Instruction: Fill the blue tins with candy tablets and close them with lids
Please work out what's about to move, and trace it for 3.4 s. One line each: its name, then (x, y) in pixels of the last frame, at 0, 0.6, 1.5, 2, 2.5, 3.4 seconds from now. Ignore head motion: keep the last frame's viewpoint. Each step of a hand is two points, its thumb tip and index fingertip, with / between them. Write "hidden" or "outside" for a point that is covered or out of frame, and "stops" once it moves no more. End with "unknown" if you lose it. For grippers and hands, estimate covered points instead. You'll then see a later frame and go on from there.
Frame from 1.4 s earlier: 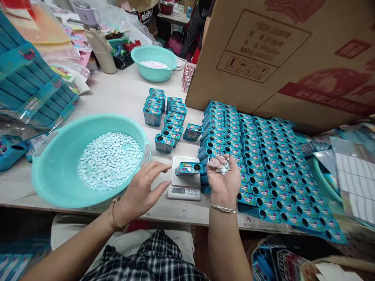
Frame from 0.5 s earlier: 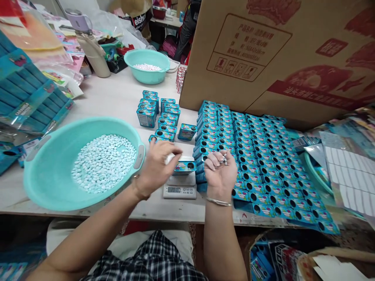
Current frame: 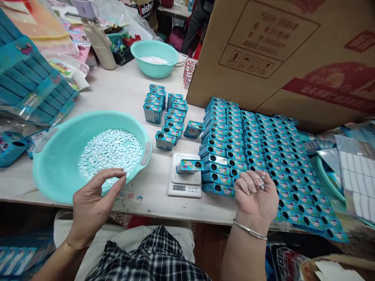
blue candy tin: (190, 166) (195, 165) (193, 137) stops
blue candy tin: (11, 150) (11, 150) (11, 150) (11, 150) (9, 183) (3, 261)
blue candy tin: hidden hidden (43, 177) (43, 177) (43, 177) (31, 180)
handful of candy tablets: (260, 183) (239, 171) (200, 170) hidden hidden hidden
left hand: (125, 180)/(125, 175) (194, 174)/(198, 160) (141, 179)/(134, 154) (2, 186)/outside (14, 147)/outside outside
right hand: (263, 173)/(266, 178) (243, 161)/(241, 166) (195, 159)/(195, 163) (103, 157)/(106, 145) outside (25, 195)/(25, 171)

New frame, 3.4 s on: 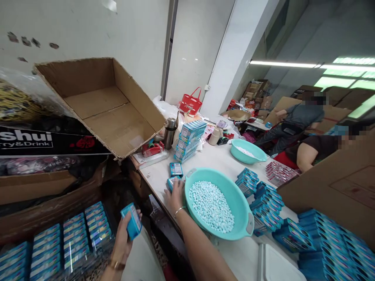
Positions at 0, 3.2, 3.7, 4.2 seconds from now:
blue candy tin: (131, 221) (192, 178) (196, 175) (208, 188)
blue candy tin: (172, 183) (192, 184) (200, 185) (212, 197)
left hand: (133, 210)/(135, 207) (201, 180)/(190, 174) (207, 190)/(198, 172) (216, 202)/(215, 184)

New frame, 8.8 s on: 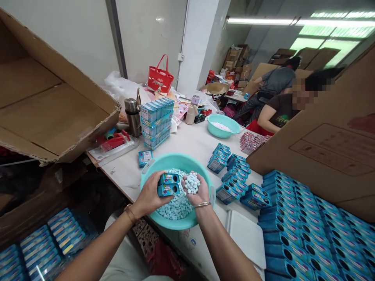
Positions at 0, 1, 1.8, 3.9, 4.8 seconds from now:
blue candy tin: (170, 179) (172, 177) (175, 176) (164, 172) (175, 176)
blue candy tin: (168, 190) (173, 187) (173, 186) (165, 183) (175, 186)
handful of candy tablets: (192, 183) (181, 181) hidden hidden (190, 177)
left hand: (172, 195)/(167, 172) (179, 193)/(173, 171) (181, 195)/(176, 172) (170, 189)/(162, 168) (181, 194)/(175, 172)
right hand: (195, 173)/(192, 173) (189, 166)/(187, 166) (187, 166)/(185, 166) unknown

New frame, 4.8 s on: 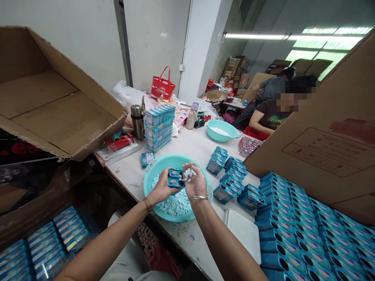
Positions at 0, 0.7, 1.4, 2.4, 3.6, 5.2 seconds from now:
blue candy tin: (175, 174) (175, 172) (181, 184) (247, 225) stops
blue candy tin: (175, 183) (174, 183) (179, 197) (236, 228) (211, 227) hidden
handful of candy tablets: (189, 174) hidden hidden hidden hidden (180, 177)
left hand: (180, 189)/(175, 170) (181, 190)/(176, 169) (186, 207)/(184, 177) (246, 242)/(244, 216) (217, 242)/(208, 210) (184, 211)/(188, 212)
right hand: (192, 166)/(193, 165) (187, 164)/(181, 166) (206, 176)/(194, 176) outside outside (183, 167)/(181, 170)

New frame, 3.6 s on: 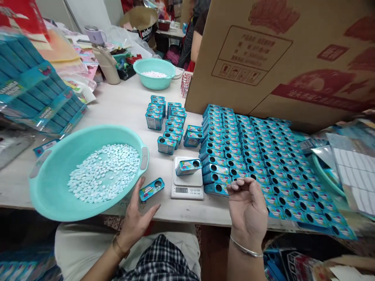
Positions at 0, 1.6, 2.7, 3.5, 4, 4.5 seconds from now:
handful of candy tablets: hidden (94, 161) (208, 154) (234, 159) (245, 170) (238, 170)
left hand: (156, 202)/(141, 179) (97, 204)/(116, 195) (196, 172)/(199, 159) (199, 175)/(198, 155) (184, 157)/(189, 152) (188, 161)/(198, 160)
right hand: (253, 181)/(246, 181) (94, 146)/(89, 152) (218, 140)/(212, 147) (239, 147)/(242, 153) (251, 156)/(254, 161) (245, 155)/(248, 160)

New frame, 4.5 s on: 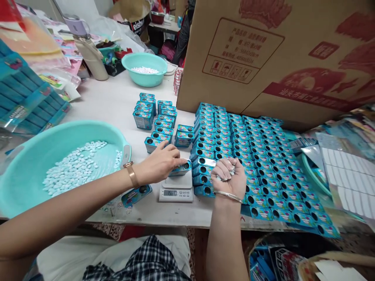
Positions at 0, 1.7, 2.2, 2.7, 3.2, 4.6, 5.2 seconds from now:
blue candy tin: (182, 168) hidden hidden (180, 169) (203, 163) (199, 162) (185, 144)
handful of candy tablets: (226, 174) (206, 177) (204, 174) (216, 175) hidden (207, 173) (216, 176)
left hand: (175, 164)/(186, 163) (204, 173)/(209, 173) (203, 168)/(205, 167) (178, 181)/(178, 163) (197, 167)/(201, 158) (192, 165)/(196, 160) (182, 147)/(184, 138)
right hand: (234, 158)/(236, 164) (205, 158)/(210, 159) (204, 158)/(207, 158) (223, 166)/(225, 166) unknown

